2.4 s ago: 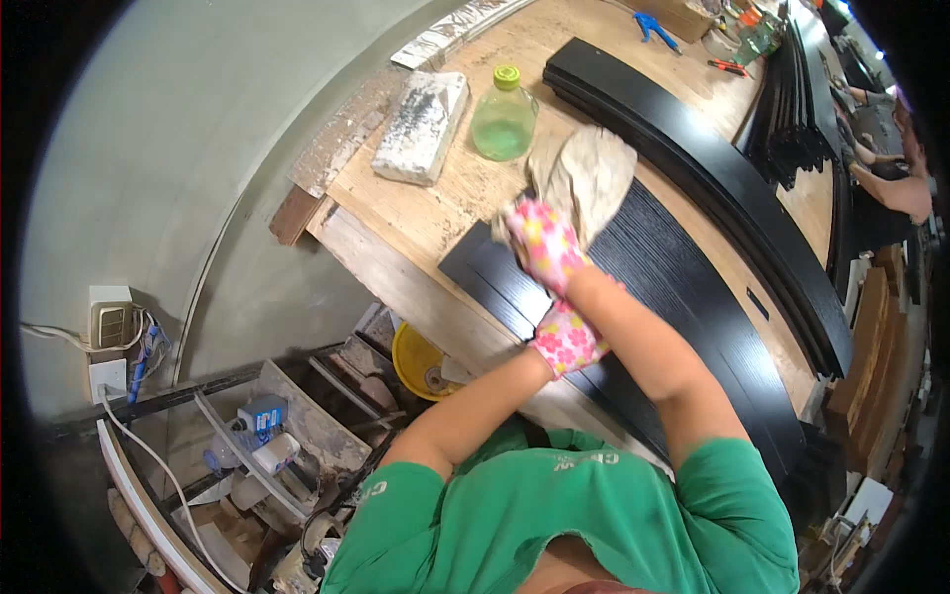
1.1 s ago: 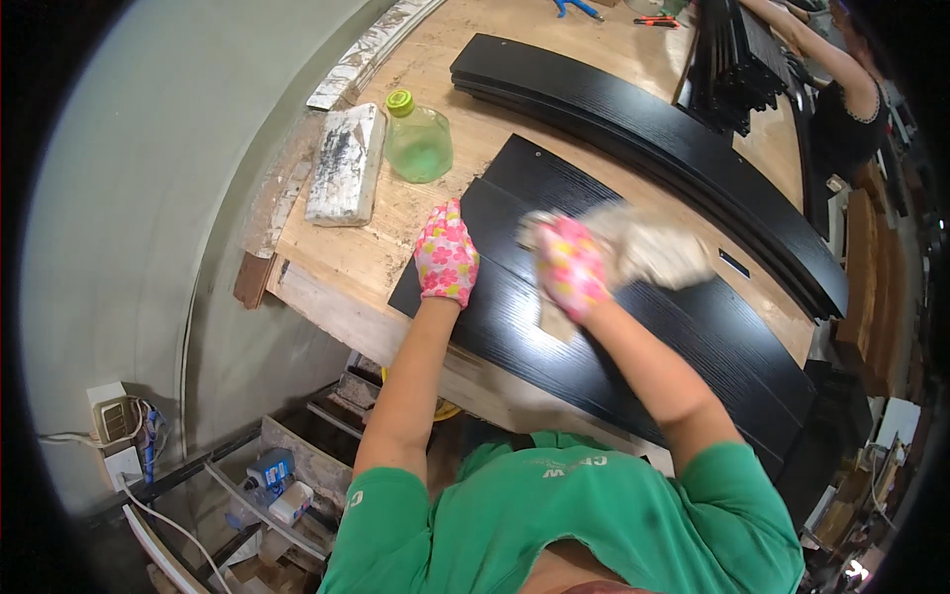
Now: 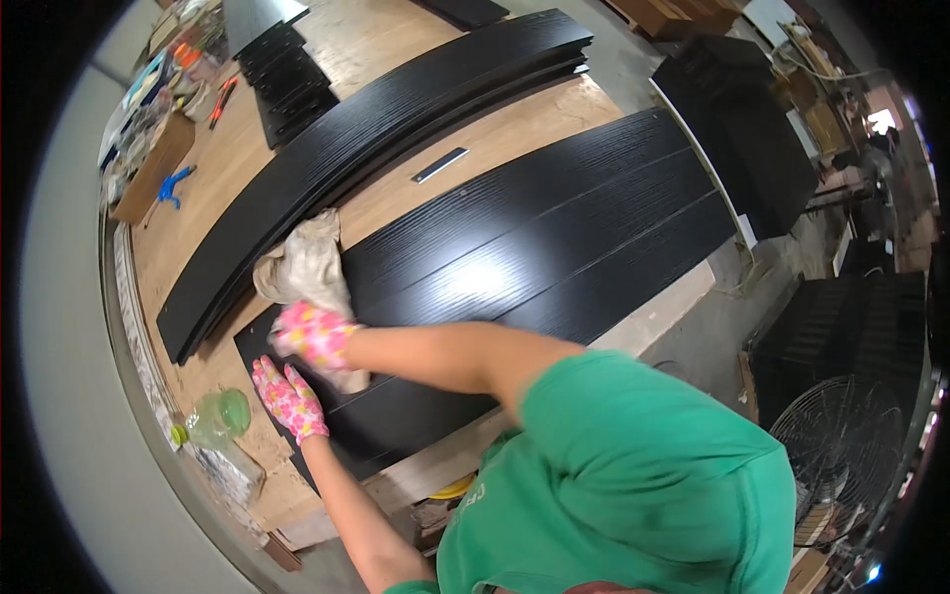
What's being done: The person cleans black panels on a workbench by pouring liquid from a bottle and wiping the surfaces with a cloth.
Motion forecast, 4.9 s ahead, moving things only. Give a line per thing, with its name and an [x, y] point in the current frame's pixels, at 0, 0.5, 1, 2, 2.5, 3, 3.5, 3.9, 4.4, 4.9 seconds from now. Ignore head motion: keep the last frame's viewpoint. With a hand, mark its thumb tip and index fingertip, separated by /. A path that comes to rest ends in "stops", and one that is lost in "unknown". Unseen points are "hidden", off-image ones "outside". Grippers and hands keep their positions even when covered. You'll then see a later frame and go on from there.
beige cloth rag: [306, 275] [641, 170] [582, 173] [608, 213] [727, 209] [738, 205] [711, 221] [720, 220] [657, 204] [706, 189]
left hand: [288, 369]/[263, 358] [290, 346]/[262, 341] [287, 351]/[259, 345] [291, 339]/[261, 337] [282, 348]/[255, 345] [280, 349]/[256, 349] [285, 349]/[260, 348] [286, 349]/[260, 346] [283, 366]/[258, 362] [283, 355]/[257, 352]
right hand: [303, 344]/[302, 339] [574, 153]/[577, 150] [557, 170]/[554, 161] [526, 230]/[521, 216] [721, 193]/[720, 191] [740, 210]/[738, 213] [707, 217]/[713, 207] [707, 211]/[705, 207] [629, 195]/[626, 178] [705, 168]/[708, 160]

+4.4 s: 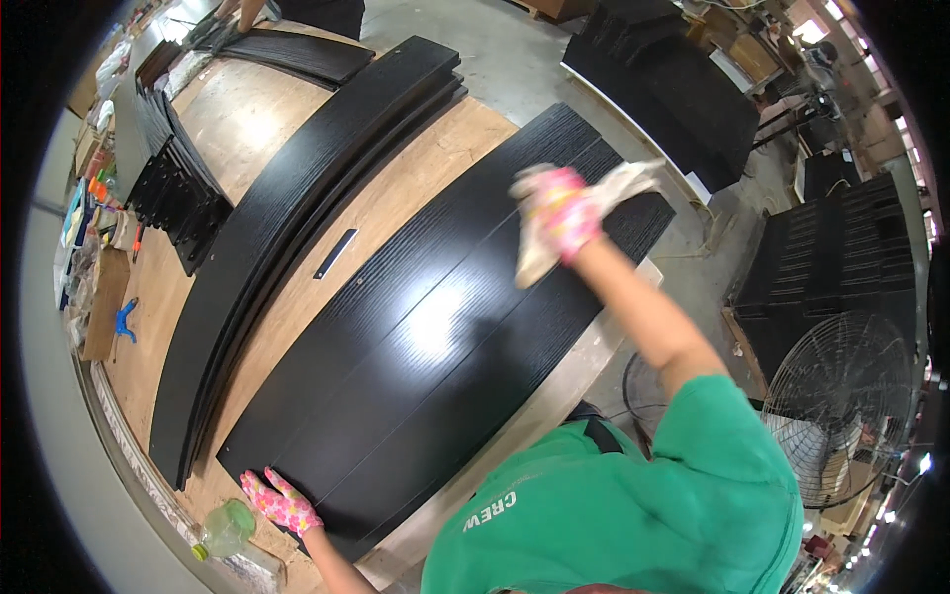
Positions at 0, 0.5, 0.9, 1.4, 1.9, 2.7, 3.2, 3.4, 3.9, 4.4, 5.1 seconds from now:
beige cloth rag: [572, 211] [622, 173] [438, 332] [636, 226] [659, 234] [532, 358] [532, 358] [532, 358] [532, 358] [532, 358] [354, 455]
long black wood-grain panel: [505, 364] [505, 364] [505, 364] [505, 364] [505, 364] [480, 351] [458, 374] [434, 367] [416, 367] [414, 382] [392, 387]
left hand: [269, 478]/[248, 479] [264, 471]/[244, 472] [266, 461]/[245, 465] [265, 465]/[247, 467] [297, 524]/[283, 523] [297, 520]/[293, 531] [297, 538]/[296, 543] [270, 534]/[277, 533] [257, 527]/[261, 520] [260, 523]/[264, 519] [267, 514]/[267, 514]
right hand: [536, 215]/[528, 196] [614, 152]/[615, 142] [464, 410]/[452, 401] [612, 228]/[614, 211] [657, 224]/[661, 217] [626, 184]/[621, 169] [631, 150]/[643, 147] [632, 146]/[639, 147] [639, 115]/[635, 135] [557, 411]/[526, 398] [375, 457]/[348, 461]

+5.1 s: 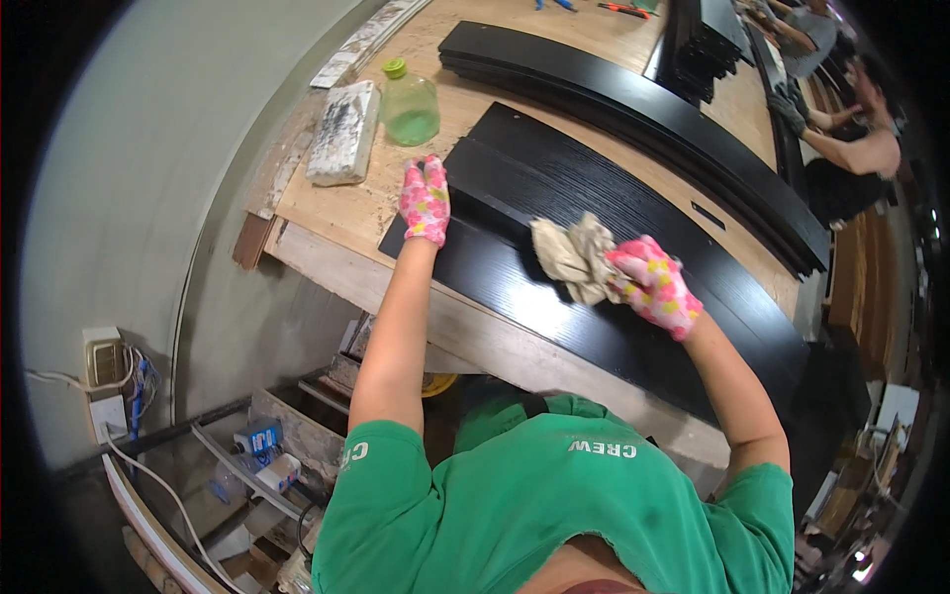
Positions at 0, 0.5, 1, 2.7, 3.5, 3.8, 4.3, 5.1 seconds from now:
beige cloth rag: [579, 257] [552, 238] [471, 180] [520, 221] [569, 291] [566, 289] [564, 289] [593, 266]
green plastic bottle: [408, 107] [408, 107] [408, 107] [408, 107] [408, 107] [413, 100] [415, 97] [483, 125]
long black wood-grain panel: [631, 282] [616, 277] [617, 270] [616, 285] [593, 323] stops
left hand: [438, 157]/[422, 157] [441, 166]/[436, 166] [436, 166]/[446, 159] [437, 181]/[458, 183] [418, 130]/[352, 110] [435, 120]/[373, 102] [435, 106]/[385, 92] [474, 135]/[469, 110]
right hand: [615, 282]/[609, 256] [584, 254]/[581, 229] [492, 199]/[497, 177] [528, 225]/[532, 221] [597, 310]/[594, 282] [598, 301]/[598, 277] [594, 297]/[597, 274] [637, 228]/[630, 217]

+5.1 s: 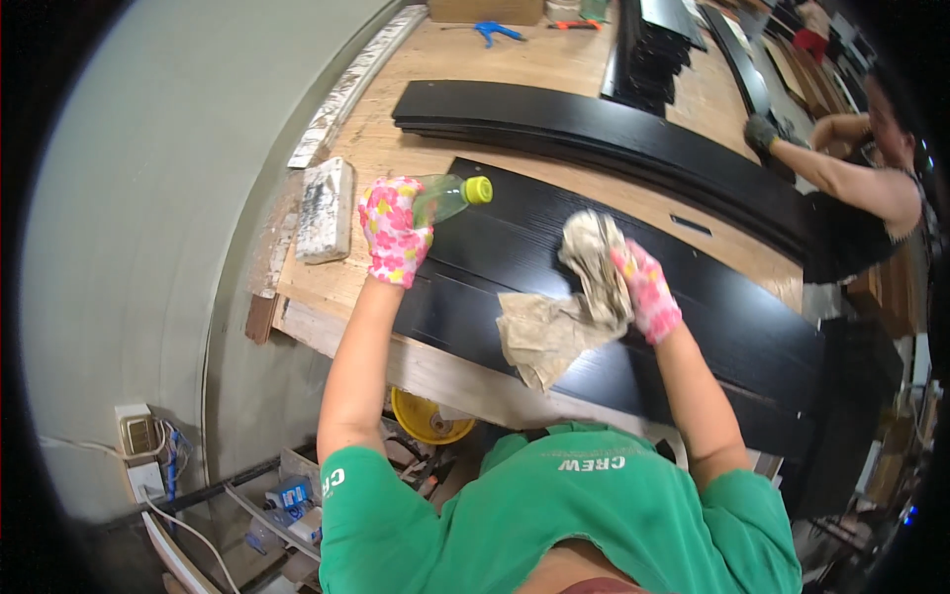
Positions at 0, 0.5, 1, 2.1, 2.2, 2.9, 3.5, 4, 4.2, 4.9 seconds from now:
beige cloth rag: [572, 304] [527, 303] [514, 299] [551, 346] [544, 357] [549, 329] [531, 351] [546, 326] [536, 339] [536, 342]
green plastic bottle: [425, 200] [423, 241] [407, 241] [369, 227] stops
long black wood-grain panel: [601, 364] [601, 364] [601, 364] [580, 379] [574, 384] [587, 348] [601, 388] [589, 364] [588, 369] [593, 371]
left hand: [425, 207]/[412, 186] [431, 251]/[446, 231] [412, 244]/[408, 223] [542, 392]/[541, 384] [541, 396]/[546, 388] [576, 400]/[581, 395] [583, 410]/[581, 408] [595, 402]/[594, 379] [580, 411]/[590, 383] [580, 392]/[597, 375]
right hand: [603, 260]/[597, 248] [536, 255]/[515, 243] [521, 253]/[499, 237] [600, 344]/[597, 321] [593, 355]/[591, 331] [598, 326]/[594, 304] [578, 340]/[574, 318] [588, 306]/[579, 291] [587, 327]/[582, 309] [581, 330]/[573, 314]

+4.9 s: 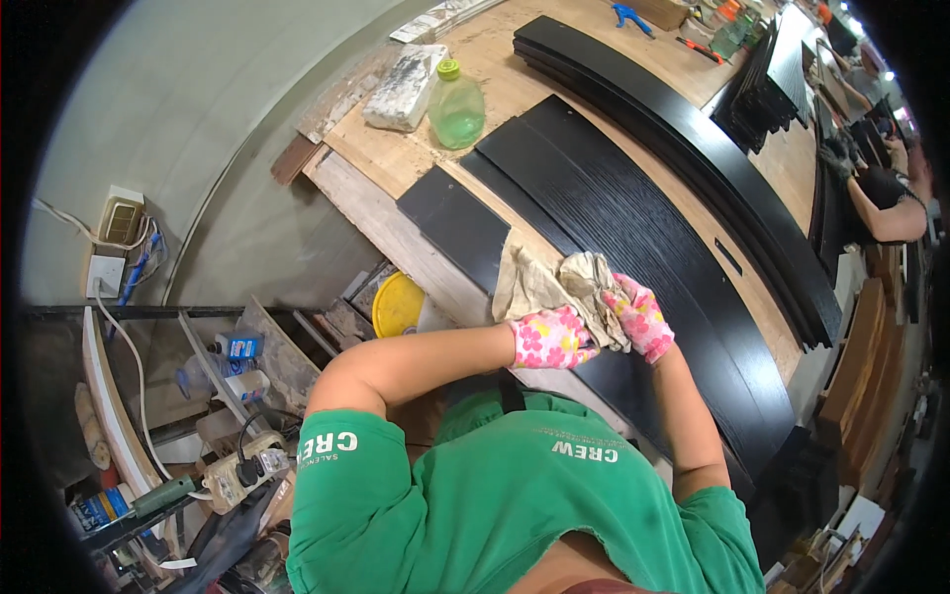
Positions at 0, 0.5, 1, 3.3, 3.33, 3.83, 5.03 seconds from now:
beige cloth rag: [555, 287] [561, 288] [632, 282] [661, 288] [651, 275] [710, 375] [695, 555]
long black wood-grain panel: [591, 342] [589, 363] [596, 374] [631, 334] [621, 332] [668, 382] [635, 384]
left hand: [576, 351]/[599, 343] [550, 383]/[588, 342] [554, 368]/[594, 348] [549, 272]/[561, 238] [541, 270]/[549, 237] [516, 261]/[513, 235] [469, 290]/[512, 256]
right hand: [603, 294]/[600, 279] [603, 297]/[599, 282] [721, 262]/[709, 234] [682, 314]/[685, 306] [648, 306]/[649, 294] [710, 417]/[709, 412] [712, 569]/[713, 572]

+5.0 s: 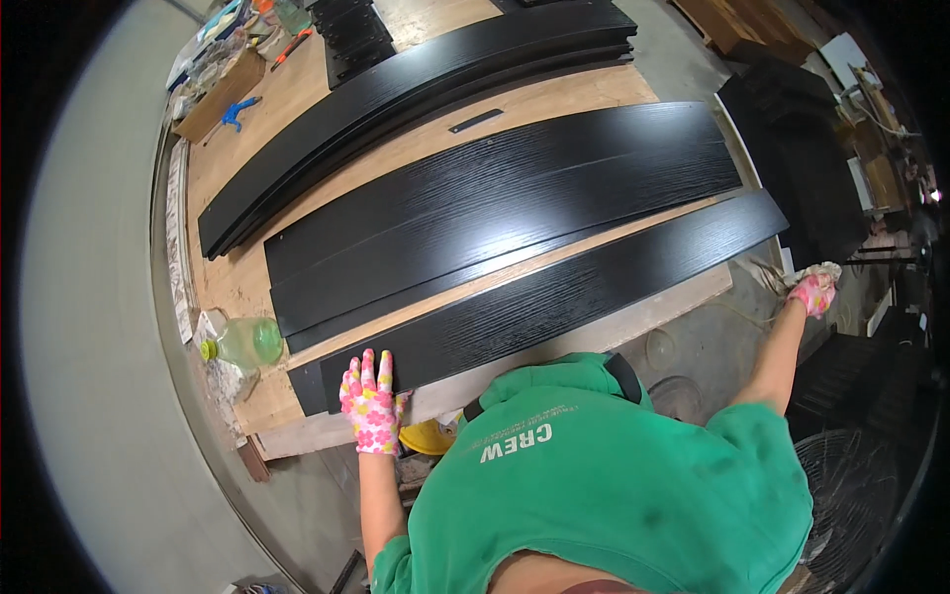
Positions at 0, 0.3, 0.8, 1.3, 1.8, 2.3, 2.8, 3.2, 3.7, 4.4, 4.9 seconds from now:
beige cloth rag: [794, 276] [692, 208] [579, 326] [579, 326] [579, 326] [579, 326] [579, 326] [579, 326] [579, 326] [579, 326] [545, 217]
long black wood-grain panel: [557, 296] [533, 303] [527, 305] [585, 229] [532, 222] [491, 233] [492, 215] [493, 235] [503, 243] [467, 238] [467, 238]
left hand: [402, 398]/[385, 354] [421, 387]/[381, 334] [422, 386]/[404, 315] [359, 335]/[346, 263] [359, 305]/[338, 285] [301, 309]/[280, 314] [263, 275]/[253, 286] [282, 295]/[275, 310] [353, 285]/[308, 276] [312, 330]/[290, 331] [493, 287]/[480, 260]
right hand: [819, 266]/[822, 265] [681, 296]/[679, 281] [693, 264]/[673, 289] [632, 249]/[618, 258] [597, 283]/[583, 264] [734, 164]/[744, 161] [748, 121]/[760, 137] [730, 145]/[739, 148] [748, 156]/[754, 160] [670, 209]/[656, 184] [557, 206]/[520, 196]

